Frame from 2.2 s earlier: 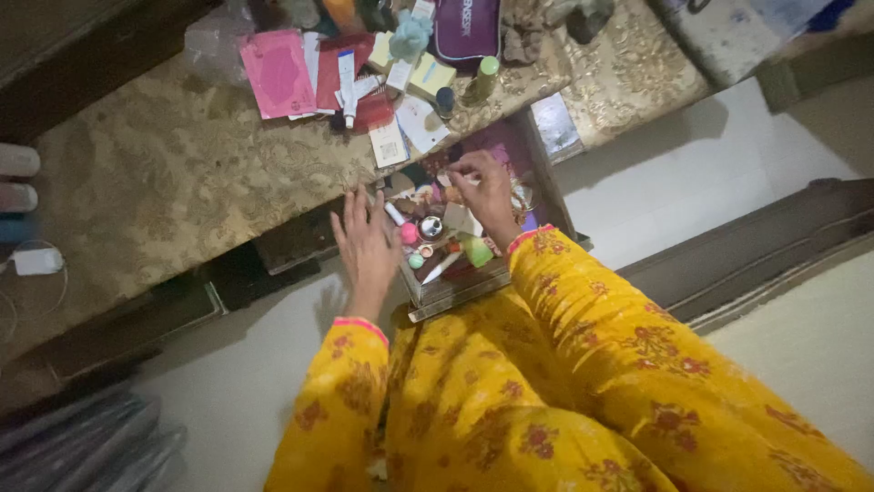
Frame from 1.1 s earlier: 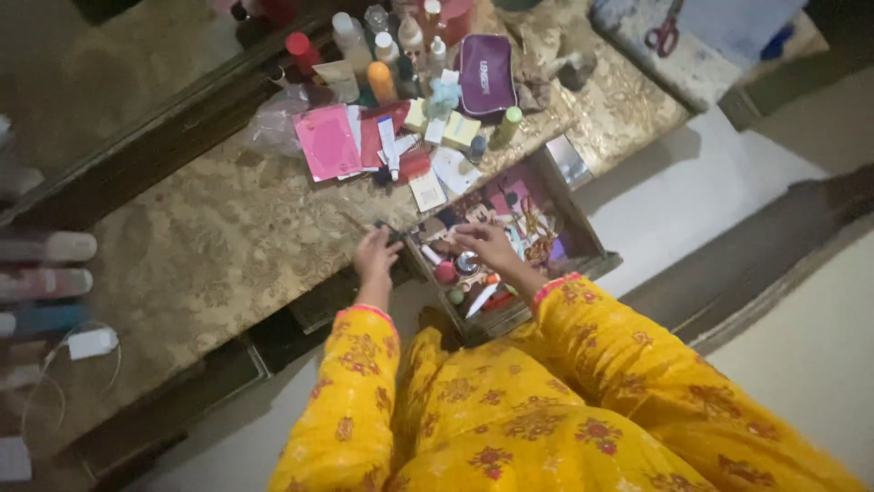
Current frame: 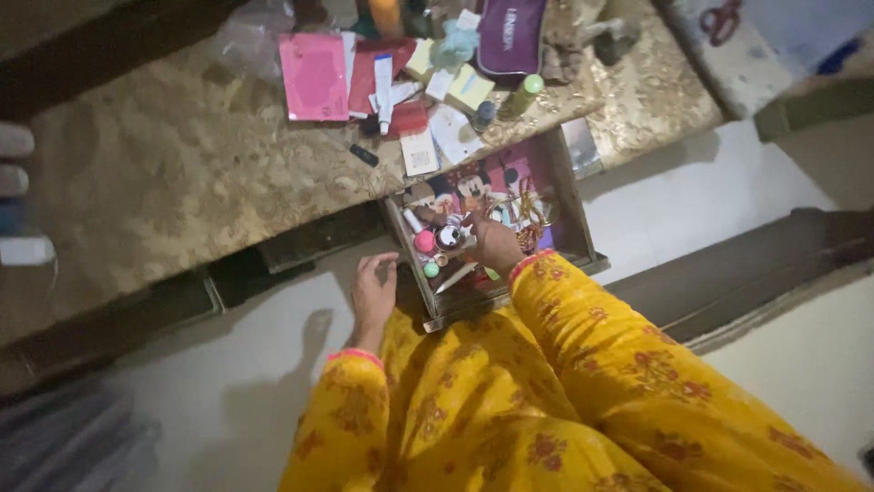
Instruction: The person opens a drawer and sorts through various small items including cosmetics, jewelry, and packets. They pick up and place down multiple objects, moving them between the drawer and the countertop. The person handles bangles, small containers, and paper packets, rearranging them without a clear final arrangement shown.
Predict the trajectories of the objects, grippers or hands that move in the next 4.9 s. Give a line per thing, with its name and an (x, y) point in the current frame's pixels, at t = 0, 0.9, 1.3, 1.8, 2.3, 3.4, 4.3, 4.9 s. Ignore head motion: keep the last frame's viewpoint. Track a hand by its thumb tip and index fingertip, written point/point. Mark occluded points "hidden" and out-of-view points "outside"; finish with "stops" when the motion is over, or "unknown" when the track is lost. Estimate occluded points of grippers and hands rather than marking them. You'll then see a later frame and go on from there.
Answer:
round silver-lidded jar: (449, 238) (462, 238) (464, 228) (397, 169) (320, 141) (316, 130) stops
small dark bottle with gold cap: hidden hidden hidden hidden hidden (431, 207) (351, 224) (342, 165)
white lip balm tube: (412, 220) (412, 220) (412, 220) (412, 220) (412, 220) hidden hidden (389, 154)
left hand: (393, 265)/(394, 256) (464, 262)/(451, 239) (468, 235)/(449, 215) (398, 182)/(379, 171) (319, 152)/(315, 149) (439, 221)/(423, 207) (367, 229)/(366, 228) (362, 165)/(342, 153)
right hand: (468, 253)/(468, 221) (475, 252)/(466, 228) (492, 223)/(481, 224) (446, 206)/(455, 194) (477, 217)/(478, 212) (434, 219)/(440, 186) (447, 246)/(432, 221) (385, 161)/(396, 147)

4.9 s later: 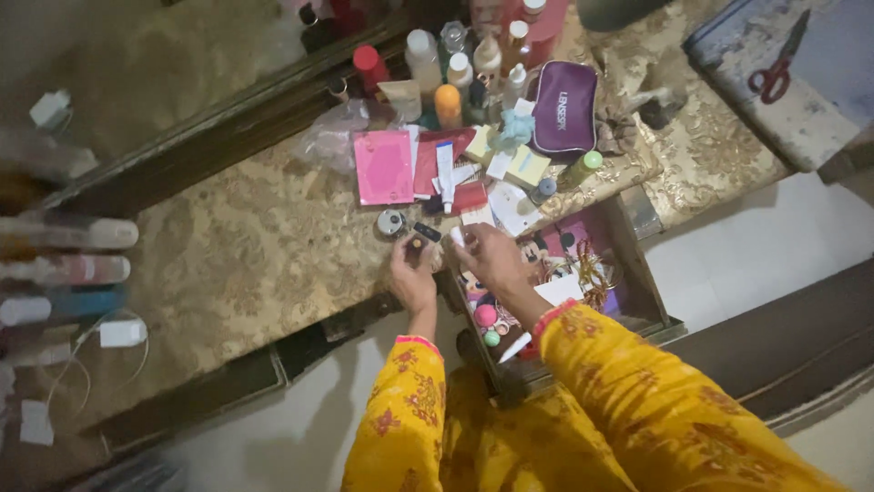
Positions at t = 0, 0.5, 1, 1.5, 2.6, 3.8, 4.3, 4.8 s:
maroon and white card: (560, 290) (560, 290) (551, 286) (577, 319) (549, 322) (463, 293) (491, 303) (551, 322)
cream card with QR code: (477, 216) (477, 216) (477, 216) (477, 216) (477, 216) (487, 231) (522, 245) (514, 317)
left hand: (429, 247)/(411, 237) (440, 251)/(397, 227) (465, 289)/(441, 275) (539, 314)/(543, 311) (523, 308)/(504, 290) (453, 292)/(452, 280) (480, 299)/(481, 291) (515, 310)/(512, 298)
right hand: (454, 245)/(463, 231) (472, 243)/(484, 228) (568, 301)/(561, 262) (601, 321)/(583, 301) (567, 317)/(563, 305) (488, 231)/(507, 233) (540, 247)/(536, 236) (554, 313)/(552, 301)

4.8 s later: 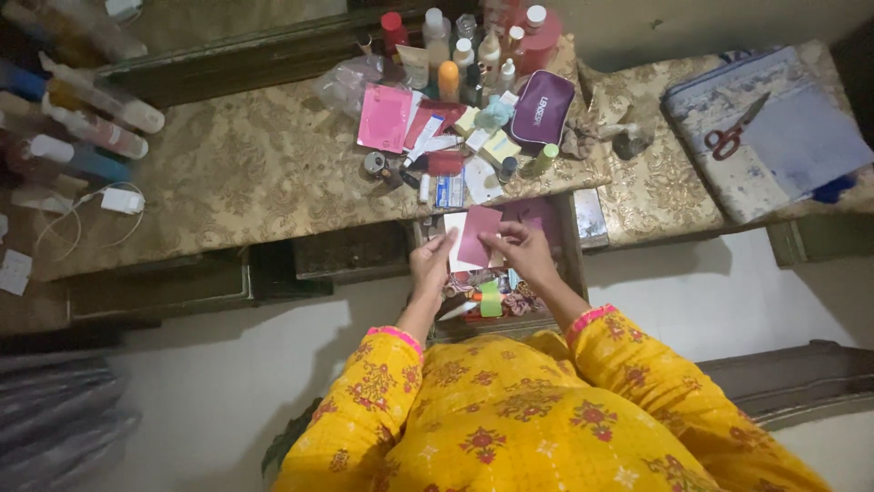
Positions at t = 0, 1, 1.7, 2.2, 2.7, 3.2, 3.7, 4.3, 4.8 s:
maroon and white card: (478, 235) (492, 238) (477, 235) (463, 223) (435, 203) hidden hidden hidden hidden
cream card with QR code: (455, 238) (459, 237) (447, 234) (460, 219) (433, 199) (335, 161) (345, 133) stops
bunch of gold bangles: (542, 261) (542, 261) (542, 261) (542, 261) (542, 261) hidden hidden (542, 261) (512, 275)
left hand: (456, 233)/(458, 231) (445, 225)/(450, 222) (433, 221)/(438, 218) (458, 229)/(463, 227) (436, 213)/(426, 205) (330, 170)/(326, 170) (353, 191)/(345, 193) (451, 292)/(452, 290) (461, 313)/(461, 315)
right hand: (485, 237)/(486, 234) (501, 237)/(498, 230) (483, 233)/(483, 227) (469, 239)/(465, 228) (446, 234)/(446, 212) (382, 163)/(385, 144) (432, 168)/(432, 163) (547, 267)/(550, 266) (538, 286)/(558, 276)

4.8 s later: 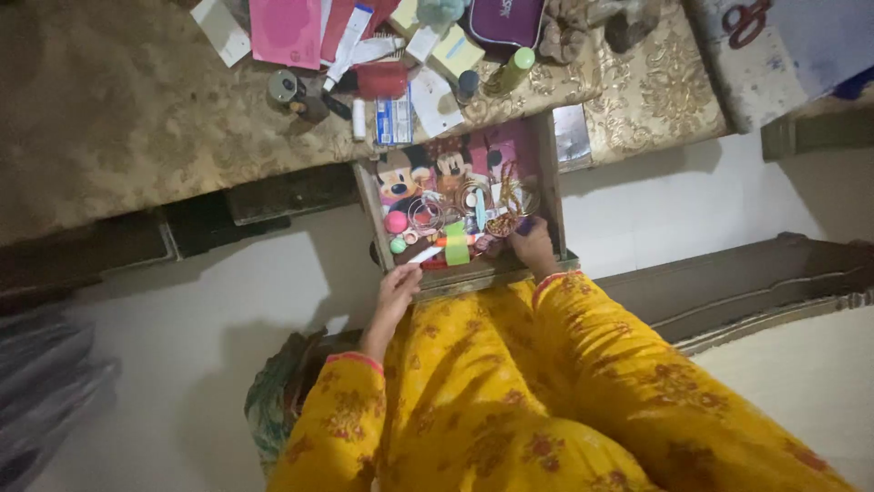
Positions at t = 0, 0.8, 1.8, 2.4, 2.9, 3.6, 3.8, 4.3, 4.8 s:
plain white card: hidden hidden hidden (482, 251) (450, 256) (432, 244) (407, 219) (235, 81) (235, 40)
lavender plastic case: (526, 225) hidden hidden (485, 172) stops
left hand: (418, 272)/(419, 269) (429, 263)/(430, 259) (444, 256)/(446, 250) (450, 237)/(445, 224) (422, 296)/(436, 291) (403, 244)/(395, 218) (388, 222)/(367, 194) (208, 75)/(188, 53) (259, 143)/(240, 122)
right hand: (510, 226)/(533, 212) (517, 198)/(517, 174) (504, 222)/(508, 214) (507, 268)/(498, 247) (497, 211)/(480, 196) (454, 235)/(446, 228) (448, 224)/(435, 217) (469, 144)/(433, 163) (483, 220)/(483, 222)

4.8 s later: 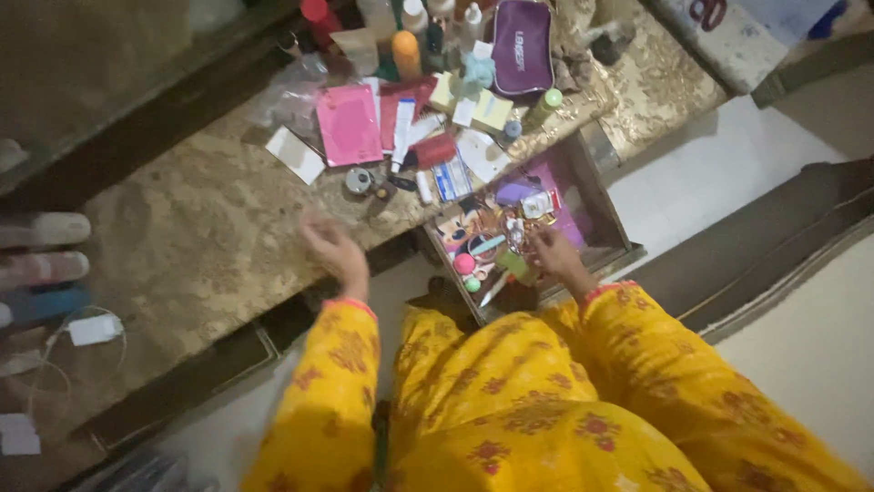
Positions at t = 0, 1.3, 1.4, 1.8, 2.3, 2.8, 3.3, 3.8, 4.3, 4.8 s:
light blue hair clip: (488, 245) (467, 263) (456, 273) (454, 306) (469, 286) (491, 284) (485, 300) (470, 309) (475, 298) (482, 243)
lime green comb: (515, 265) (512, 258) (512, 267) (508, 273) (503, 281) stops
left hand: (331, 224)/(313, 212) (472, 258)/(477, 253) (461, 272)/(466, 267) (459, 306)/(462, 300) (472, 282)/(472, 278) (494, 279)/(493, 273) (486, 296)/(487, 289) (472, 303)/(475, 299) (476, 288)/(480, 283) (479, 238)/(480, 229)
right hand: (531, 235)/(529, 238) (508, 280)/(501, 279) (515, 271)/(508, 260) (514, 259)/(504, 253) (511, 262)/(504, 229) (527, 248)/(524, 226) (519, 259)/(502, 236) (500, 248)/(487, 237) (500, 251)/(502, 225) (516, 244)/(512, 216)

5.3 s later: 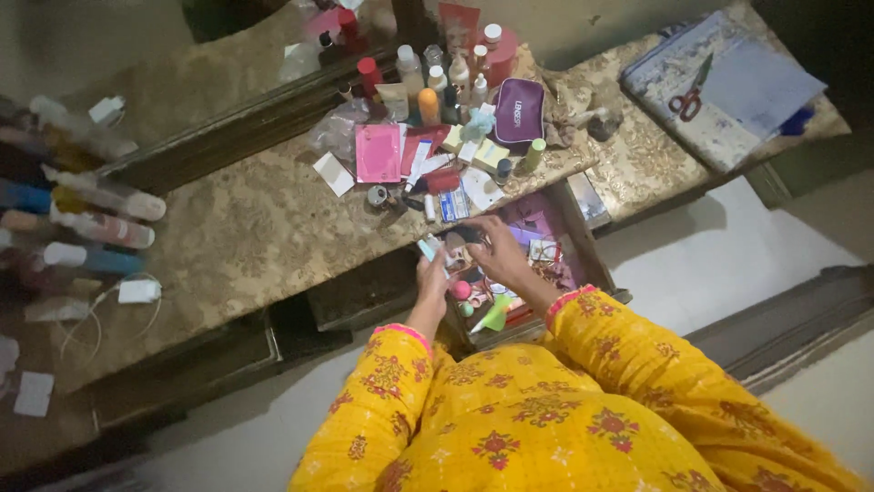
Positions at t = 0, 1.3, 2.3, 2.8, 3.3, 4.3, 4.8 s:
lavender plastic case: (524, 236) (524, 236) (512, 233) (587, 182) (610, 138) stops
white and red sachet: (544, 250) (544, 250) (544, 250) (544, 250) (544, 250) (534, 245) (476, 264)
left hand: (440, 249)/(444, 246) (471, 268)/(473, 267) (460, 317)/(461, 314) (472, 295)/(476, 294) (470, 302)/(470, 300) (485, 309)/(486, 306) (461, 271)/(465, 276)
right hand: (469, 248)/(466, 221) (525, 295)/(528, 284) (524, 257)/(531, 243) (591, 206)/(593, 207) (588, 204)/(595, 198) (533, 236)/(531, 226) (503, 253)/(497, 258)

